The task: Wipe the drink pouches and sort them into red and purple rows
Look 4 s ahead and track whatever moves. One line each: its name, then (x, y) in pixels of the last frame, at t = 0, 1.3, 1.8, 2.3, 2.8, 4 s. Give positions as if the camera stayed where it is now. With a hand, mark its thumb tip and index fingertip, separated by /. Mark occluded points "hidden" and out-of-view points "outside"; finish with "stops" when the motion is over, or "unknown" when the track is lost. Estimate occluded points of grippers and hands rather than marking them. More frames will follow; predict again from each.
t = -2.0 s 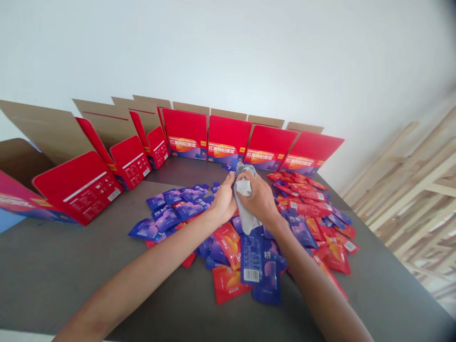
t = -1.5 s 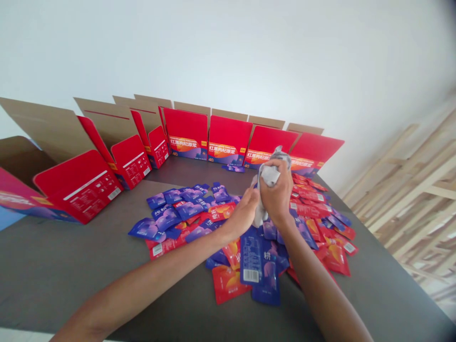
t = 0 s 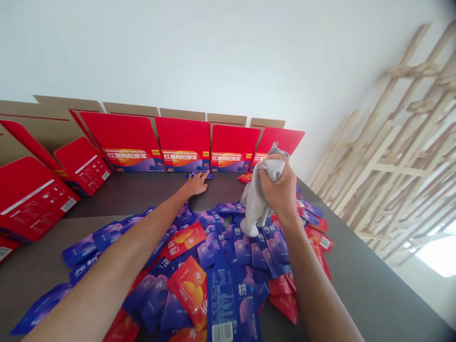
grey cloth: (259, 192) (230, 207) (222, 210) (247, 196) (228, 204) (238, 197)
purple drink pouch: (199, 176) (214, 184) (209, 192) (225, 213) (209, 195) (196, 199)
left hand: (210, 186)/(209, 177) (206, 183)/(218, 182) (207, 192)/(218, 180) (235, 200)/(238, 197) (212, 188)/(215, 187) (198, 172)/(201, 172)
right hand: (262, 167)/(264, 166) (222, 190)/(221, 184) (215, 195)/(213, 189) (251, 167)/(254, 167) (216, 192)/(216, 187) (240, 175)/(242, 175)

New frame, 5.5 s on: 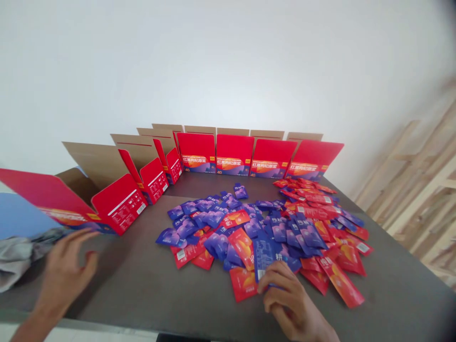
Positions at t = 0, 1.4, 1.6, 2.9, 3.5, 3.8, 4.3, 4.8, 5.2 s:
red drink pouch: (203, 258) (203, 258) (213, 241) (215, 212) (182, 249) (179, 250) (135, 260) (114, 260) (109, 261)
red drink pouch: (243, 283) (243, 283) (243, 283) (243, 283) (243, 283) (243, 283) (215, 217) (213, 221) (192, 255)
red drink pouch: (242, 248) (236, 211) (237, 206) (246, 197) (243, 218) stops
purple drink pouch with barcode: (264, 259) (256, 220) (256, 214) (260, 206) stops
heap of purple and red pouches: (208, 226) (229, 201) (230, 198) (229, 191) stops
left hand: (117, 247)/(123, 232) (214, 196)/(216, 192) (213, 251)/(213, 225) (211, 226)/(216, 216) (169, 245)/(171, 231) (179, 266)/(188, 250) (138, 266)/(135, 257) (114, 267)/(108, 259) (192, 274)/(194, 247)
right hand: (271, 300)/(269, 312) (219, 242)/(222, 219) (220, 231)/(223, 211) (231, 213)/(229, 203) (227, 222)/(222, 213) (226, 224)/(221, 215) (223, 229)/(218, 219) (220, 235)/(212, 225) (196, 264)/(189, 245)

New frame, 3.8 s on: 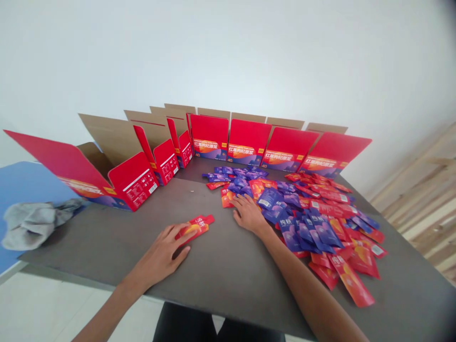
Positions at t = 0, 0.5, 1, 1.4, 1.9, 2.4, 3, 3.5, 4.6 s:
red drink pouch: (191, 231) (148, 235) (128, 233) (124, 233) (124, 233) (124, 233) (130, 233) (129, 234) (138, 230)
red drink pouch: (227, 198) (226, 203) (224, 207) (201, 237) (193, 245) (154, 239) (150, 242) (150, 239) (153, 235)
red drink pouch: (256, 189) (256, 189) (256, 189) (256, 189) (256, 189) (256, 189) (256, 189) (256, 189) (250, 205)
left hand: (188, 246)/(197, 232) (150, 241)/(146, 233) (128, 240)/(121, 231) (201, 254)/(203, 230) (198, 265)/(205, 247) (147, 255)/(158, 231) (136, 239)/(140, 224) (134, 236)/(135, 227) (142, 243)/(150, 227)
right hand: (235, 211)/(229, 202) (231, 215)/(227, 206) (228, 222)/(221, 211) (205, 246)/(199, 228) (213, 226)/(207, 216) (212, 231)/(205, 223) (147, 278)/(141, 255) (145, 268)/(143, 246) (248, 226)/(247, 210)

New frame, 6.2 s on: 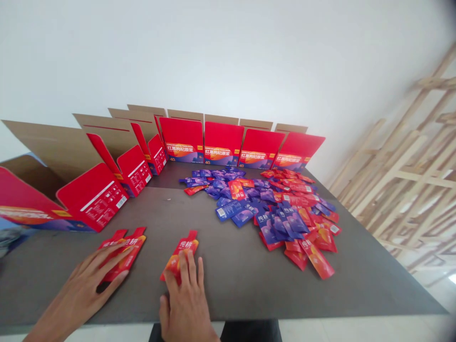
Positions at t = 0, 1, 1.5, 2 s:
red drink pouch: (180, 259) (147, 254) (143, 258) (143, 258)
red drink pouch: (318, 260) (318, 260) (315, 256) (277, 288)
right hand: (161, 302)/(164, 271) (116, 297)/(136, 254) (307, 260)/(317, 249) (265, 309)/(272, 287)

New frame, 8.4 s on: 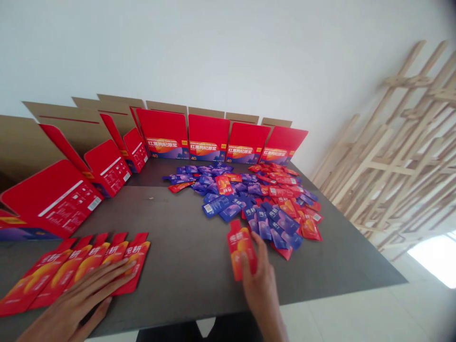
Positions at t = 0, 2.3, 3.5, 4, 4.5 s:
red drink pouch: (242, 251) (151, 259) stops
red drink pouch: (310, 228) (194, 250) (167, 259) stops
red drink pouch: (313, 215) (313, 215) (311, 212) (321, 222) (236, 253)
left hand: (103, 301)/(133, 275) (139, 295)/(153, 267) unknown
right hand: (249, 251)/(255, 234) (195, 260)/(202, 247) (316, 213)/(320, 209) (325, 230)/(327, 231) (246, 250)/(243, 242)

